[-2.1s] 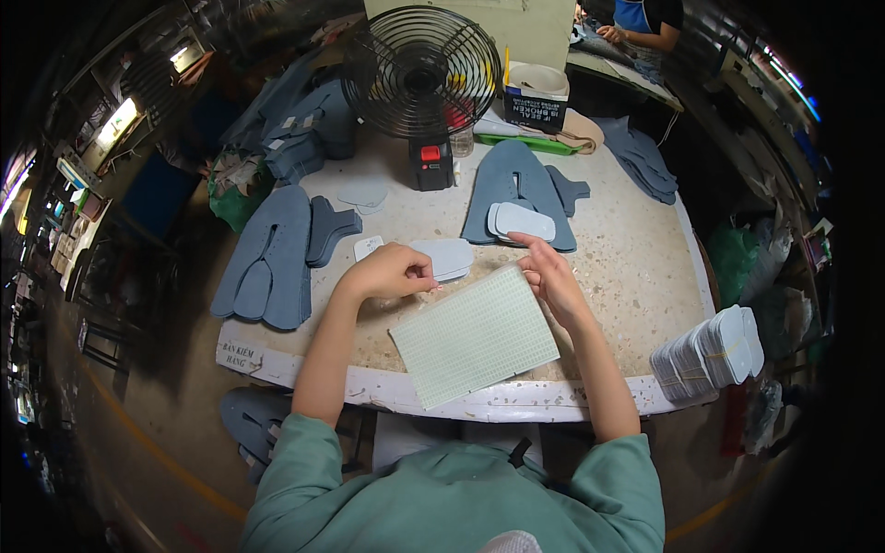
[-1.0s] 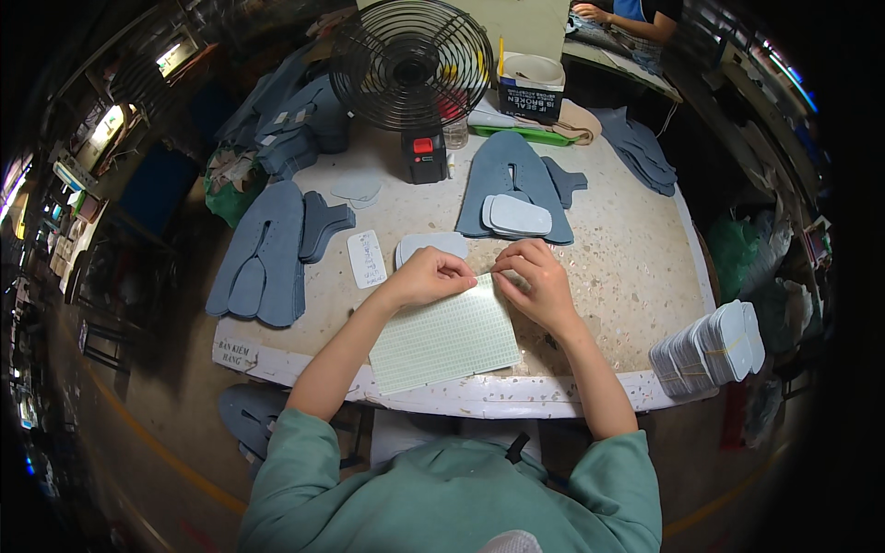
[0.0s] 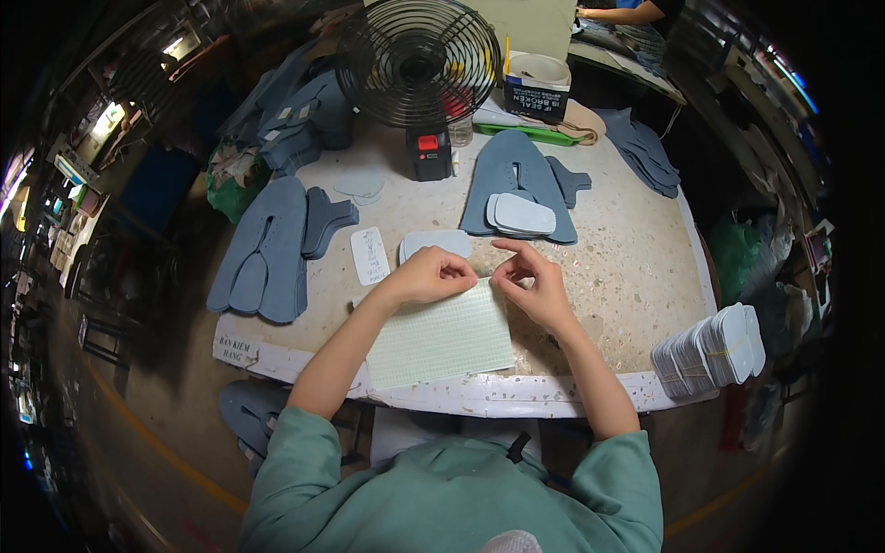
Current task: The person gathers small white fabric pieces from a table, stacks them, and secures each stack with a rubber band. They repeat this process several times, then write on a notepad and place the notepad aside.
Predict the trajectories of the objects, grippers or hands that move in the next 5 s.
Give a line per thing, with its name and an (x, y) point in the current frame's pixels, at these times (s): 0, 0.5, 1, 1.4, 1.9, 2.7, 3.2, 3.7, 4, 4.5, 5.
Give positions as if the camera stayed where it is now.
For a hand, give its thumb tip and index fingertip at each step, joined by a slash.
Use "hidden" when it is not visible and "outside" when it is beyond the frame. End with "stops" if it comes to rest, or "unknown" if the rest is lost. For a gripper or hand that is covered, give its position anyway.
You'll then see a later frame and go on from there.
left hand: (472, 288)/(472, 287) (482, 298)/(477, 290) (485, 289)/(480, 289) (483, 287)/(481, 290) (468, 280)/(464, 281) (472, 286)/(473, 286) (469, 294)/(469, 295) (468, 295)/(471, 295) (474, 301)/(474, 304) (450, 270)/(451, 233) (481, 323)/(480, 307)
right hand: (495, 280)/(493, 245) (490, 281)/(490, 277) (490, 280)/(491, 276) (490, 273)/(488, 272) (498, 275)/(499, 245) (490, 286)/(482, 250) (484, 298)/(458, 267) (484, 298)/(464, 256) (487, 290)/(497, 226) (502, 271)/(500, 230) (506, 272)/(502, 229)

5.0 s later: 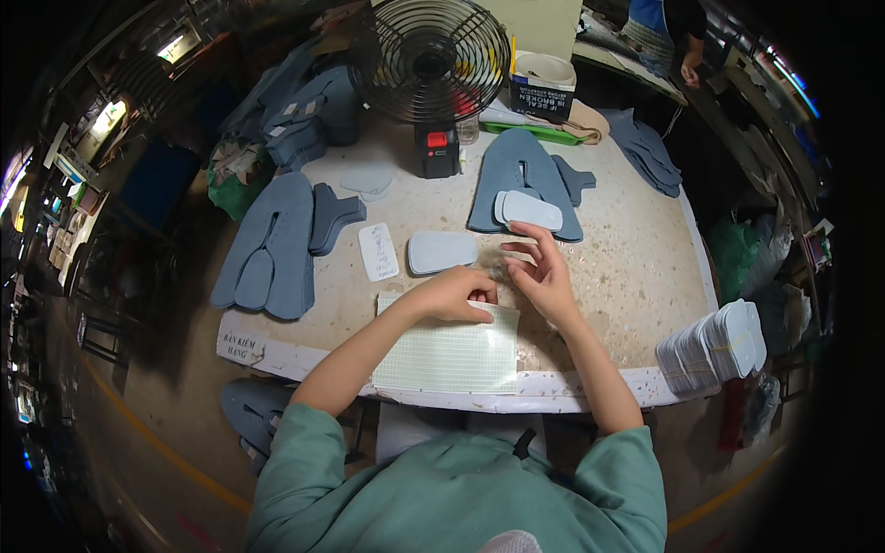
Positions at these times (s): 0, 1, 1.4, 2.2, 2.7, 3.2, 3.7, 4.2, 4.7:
left hand: (489, 319)/(487, 303) (481, 297)/(483, 289) (453, 274)/(456, 234) (439, 258)/(453, 216) (450, 263)/(451, 226) (448, 255)/(452, 229) (451, 262)/(452, 234) (451, 263)/(453, 237) (452, 265)/(455, 241)
right hand: (514, 269)/(511, 225) (501, 270)/(506, 233) (487, 249)/(488, 248) (476, 244)/(478, 241) (471, 247)/(468, 228) (473, 245)/(471, 225) (471, 254)/(461, 205) (471, 249)/(461, 208) (471, 252)/(456, 192)

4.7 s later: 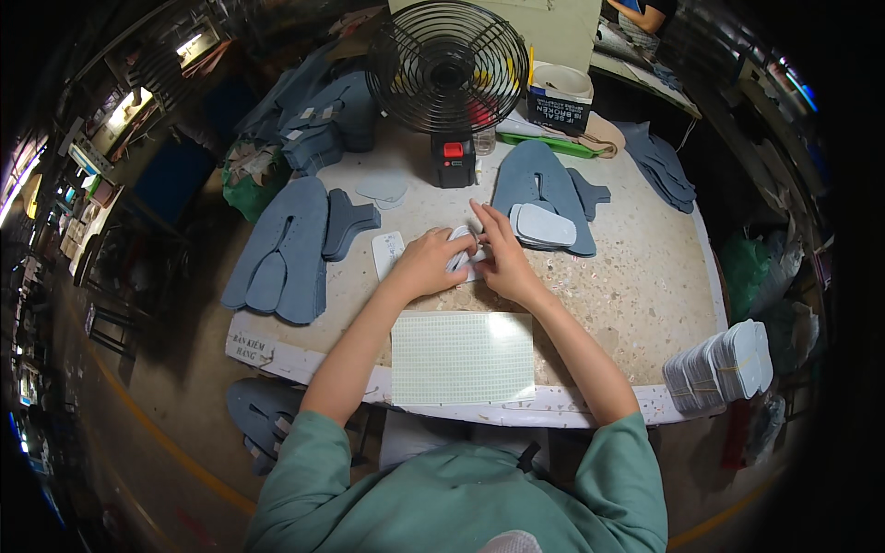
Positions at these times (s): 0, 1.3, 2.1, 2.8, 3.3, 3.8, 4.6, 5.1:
pale green sticker sheet with white back (notepad): (463, 358) (463, 358) (463, 358) (463, 358) (463, 358) (463, 358) (530, 196) (541, 185)
stack of small white fabric pieces: (460, 256) (466, 257) (441, 226) (456, 236) (494, 264) (487, 263) (355, 187) (359, 183)
stack of small white fabric pieces: (543, 225) (543, 225) (536, 229) (524, 238) hidden hidden hidden hidden
white fabric piece with handwriting: (387, 252) (387, 252) (387, 252) (387, 252) (387, 252) (387, 252) (387, 252) (374, 266)
left hand: (465, 276)/(468, 252) (463, 277)/(468, 236) (423, 210)/(437, 214) (431, 215)/(451, 220) (495, 278)/(485, 239) (497, 288)/(483, 232) (344, 187)/(351, 187) (355, 189)/(355, 181)
right hand: (484, 263)/(471, 203) (480, 244)/(478, 230) (544, 239)/(565, 221) (523, 247)/(530, 226) (537, 208)/(520, 194) (505, 240)/(496, 207) (572, 193)/(571, 190) (401, 260)/(420, 230)

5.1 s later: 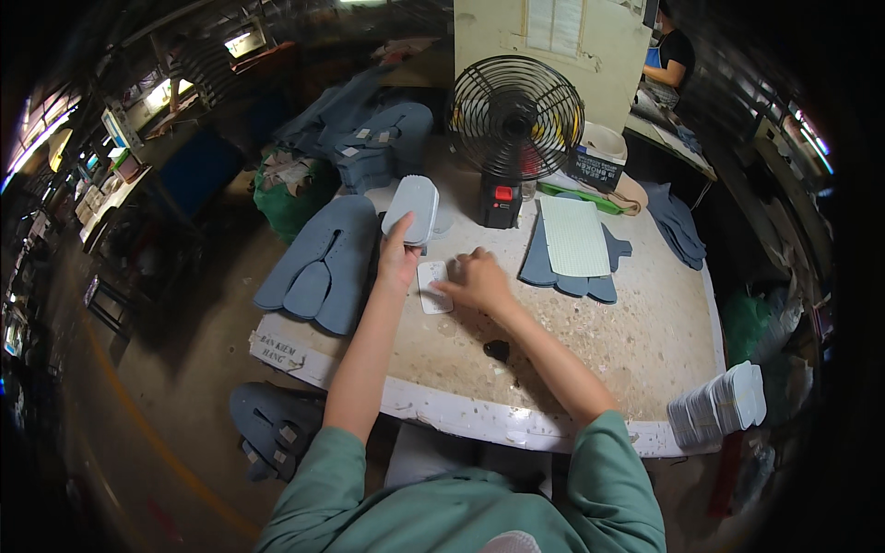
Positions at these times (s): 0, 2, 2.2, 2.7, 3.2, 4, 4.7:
stack of small white fabric pieces: (412, 210) (493, 288) (493, 290) (491, 289) (485, 247) (464, 235) (509, 294)
white fabric piece with handwriting: (434, 288) hidden hidden hidden (483, 238) (462, 231) (512, 302)
yellow rubber band: hidden hidden hidden (612, 142) (584, 213) (464, 233) (514, 293)
left hand: (408, 215)/(405, 207) (488, 303)/(483, 273) (487, 307)/(481, 277) (485, 306)/(481, 280) (477, 258)/(488, 247) (462, 242)/(468, 240) (507, 306)/(496, 284)
right hand: (439, 289)/(459, 263) (600, 166)/(600, 155) (600, 176)/(600, 168) (614, 145)/(613, 136) (582, 200)/(574, 190) (560, 262)/(535, 257) (513, 273)/(512, 260)

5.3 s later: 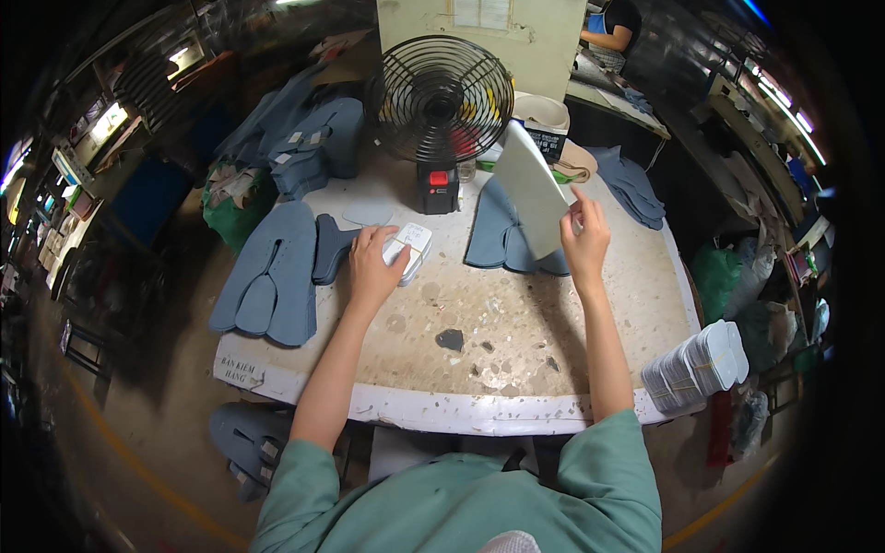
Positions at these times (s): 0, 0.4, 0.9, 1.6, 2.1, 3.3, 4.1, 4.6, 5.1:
pale green sticker sheet with white back (notepad): (534, 191) (498, 329) (498, 329) (498, 329) (498, 329) (498, 329) (498, 329) (507, 325) (522, 321)
left hand: (405, 250)/(394, 232) (394, 237)/(392, 231) (394, 235)/(392, 232) (390, 235)/(390, 232) (394, 237)/(393, 234) (387, 225)/(388, 223) unknown
right hand: (566, 222)/(569, 199) (660, 418)/(670, 381) outside outside outside outside unknown

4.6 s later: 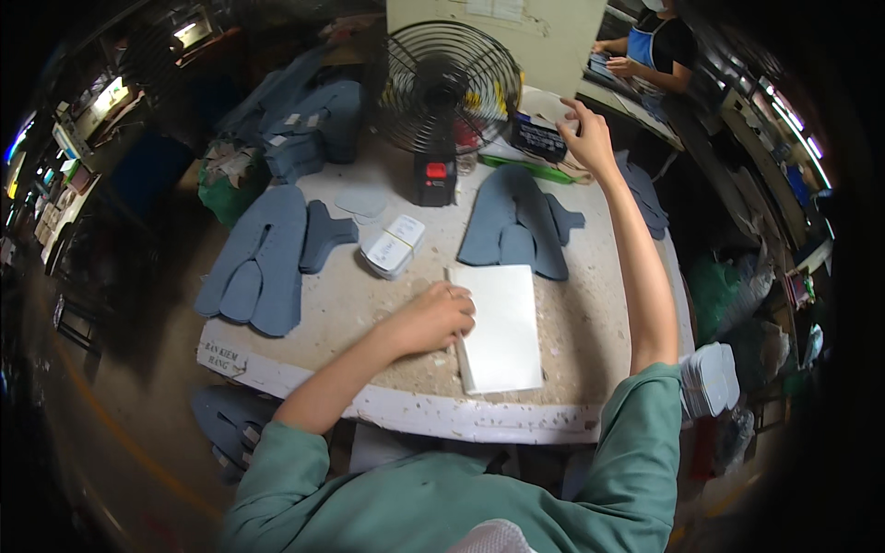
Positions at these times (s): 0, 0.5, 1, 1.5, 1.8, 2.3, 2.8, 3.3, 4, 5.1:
pale green sticker sheet with white back (notepad): (496, 328) (511, 324) stops
dark red pen: hidden hidden (584, 87) (626, 292) (628, 311) (587, 305) (501, 284) (499, 287) (500, 285) (504, 279)
left hand: (454, 339)/(465, 331) (489, 362)/(495, 353) (495, 366)/(497, 360) (500, 364)/(504, 361) (505, 375)/(495, 365) (498, 417)/(519, 371) (496, 401)/(507, 353) stops
right hand: (559, 124)/(562, 98) (531, 119)/(537, 115) (580, 86)/(583, 82) (645, 243)/(626, 259) (657, 267)/(642, 263) (547, 291)/(535, 312) (453, 299)/(476, 309) (455, 300)/(477, 309) (457, 295)/(479, 307) (461, 290)/(483, 303)

